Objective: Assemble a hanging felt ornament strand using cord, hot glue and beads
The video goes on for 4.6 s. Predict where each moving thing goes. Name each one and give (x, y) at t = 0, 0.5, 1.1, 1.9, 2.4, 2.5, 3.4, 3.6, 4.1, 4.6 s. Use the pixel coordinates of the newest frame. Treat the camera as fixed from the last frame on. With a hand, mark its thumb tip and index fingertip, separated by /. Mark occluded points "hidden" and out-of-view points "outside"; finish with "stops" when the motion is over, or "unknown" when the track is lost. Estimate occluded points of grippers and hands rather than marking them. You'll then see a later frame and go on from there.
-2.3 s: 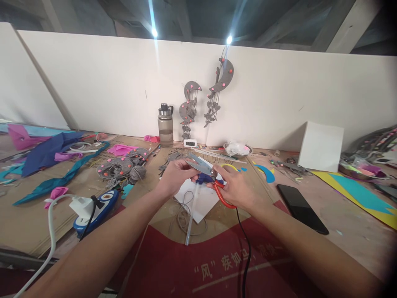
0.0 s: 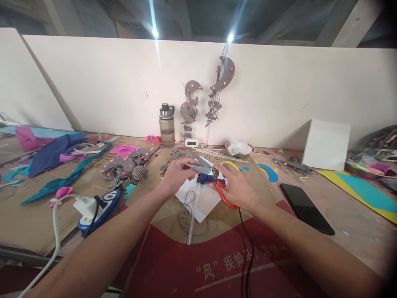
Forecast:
red and yellow handled scissors: (218, 176) (218, 177) (221, 177) (218, 177) (241, 167) (244, 171) (248, 183) stops
small rounded gray felt piece: (193, 164) (194, 165) (200, 166) (194, 165) (185, 161) (182, 160) (168, 161) (163, 157) (157, 154) (160, 156)
left hand: (201, 172)/(201, 169) (201, 172)/(202, 171) (201, 167)/(199, 174) (204, 173)/(202, 173) (188, 164)/(187, 162) (185, 163)/(184, 160) (170, 161)/(168, 159) (164, 157)/(163, 155) (158, 155)/(157, 153) (162, 157)/(161, 155)
right hand: (212, 184)/(212, 167) (211, 185)/(212, 169) (213, 179)/(215, 167) (210, 184)/(212, 169) (236, 169)/(240, 163) (242, 173)/(245, 168) (187, 181)/(185, 180) (183, 175)/(183, 175) (180, 173)/(181, 167) (189, 157)/(189, 160)

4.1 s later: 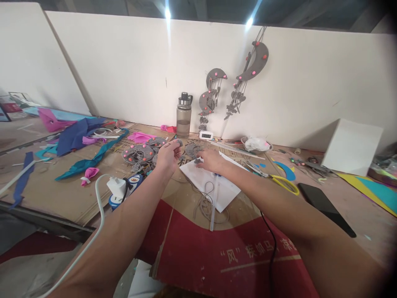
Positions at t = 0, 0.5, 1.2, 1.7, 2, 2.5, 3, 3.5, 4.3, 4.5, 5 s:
small rounded gray felt piece: (179, 143) (181, 145) (175, 141) (176, 141) (179, 144) (186, 152) (191, 154) (193, 155) (204, 155) (208, 157) (210, 160)
small gray felt star: (197, 161) hidden hidden hidden hidden (200, 169) stops
left hand: (181, 144)/(178, 141) (184, 146)/(182, 145) (177, 142)/(174, 140) (178, 142)/(175, 140) (181, 144)/(177, 143) (189, 152)/(187, 150) (195, 155)/(192, 154) (196, 157)/(194, 155) (203, 157)/(200, 154) (207, 159)/(204, 156) (209, 162)/(212, 159)
right hand: (197, 164)/(198, 158) (207, 149)/(206, 151) (187, 156)/(185, 155) unknown

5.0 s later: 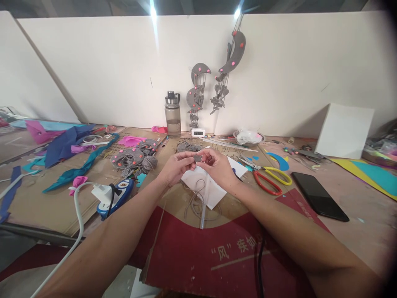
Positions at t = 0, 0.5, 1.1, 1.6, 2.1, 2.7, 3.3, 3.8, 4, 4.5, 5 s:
small rounded gray felt piece: (197, 158) (197, 158) (196, 156) (196, 157) (198, 159) (192, 155) (186, 161) stops
left hand: (195, 160)/(199, 156) (196, 160)/(199, 156) (198, 160)/(198, 157) (198, 159)/(196, 158) (199, 160)/(198, 159) (193, 155)/(190, 158) (184, 161)/(183, 160) (186, 162)/(186, 161) stops
right hand: (198, 163)/(198, 156) (199, 163)/(197, 156) (199, 160)/(199, 158) (211, 150)/(212, 155) (199, 164)/(199, 158) (199, 159)/(200, 158) (193, 170)/(191, 169) (195, 169)/(195, 171) (194, 168)/(195, 170) (199, 167)/(197, 169) (198, 168)/(199, 172)

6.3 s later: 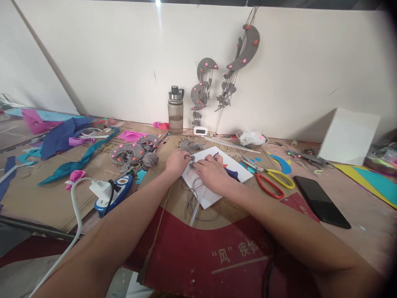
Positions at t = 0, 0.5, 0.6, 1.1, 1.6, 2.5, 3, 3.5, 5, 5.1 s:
blue hot glue gun: (227, 171) (216, 165) (216, 166) (227, 154) (216, 144) (212, 151) stops
right hand: (198, 169)/(197, 170) (220, 170)/(223, 163) (221, 172)/(222, 165) (231, 162)/(228, 157) (214, 151)/(213, 152) (211, 153)/(212, 163) stops

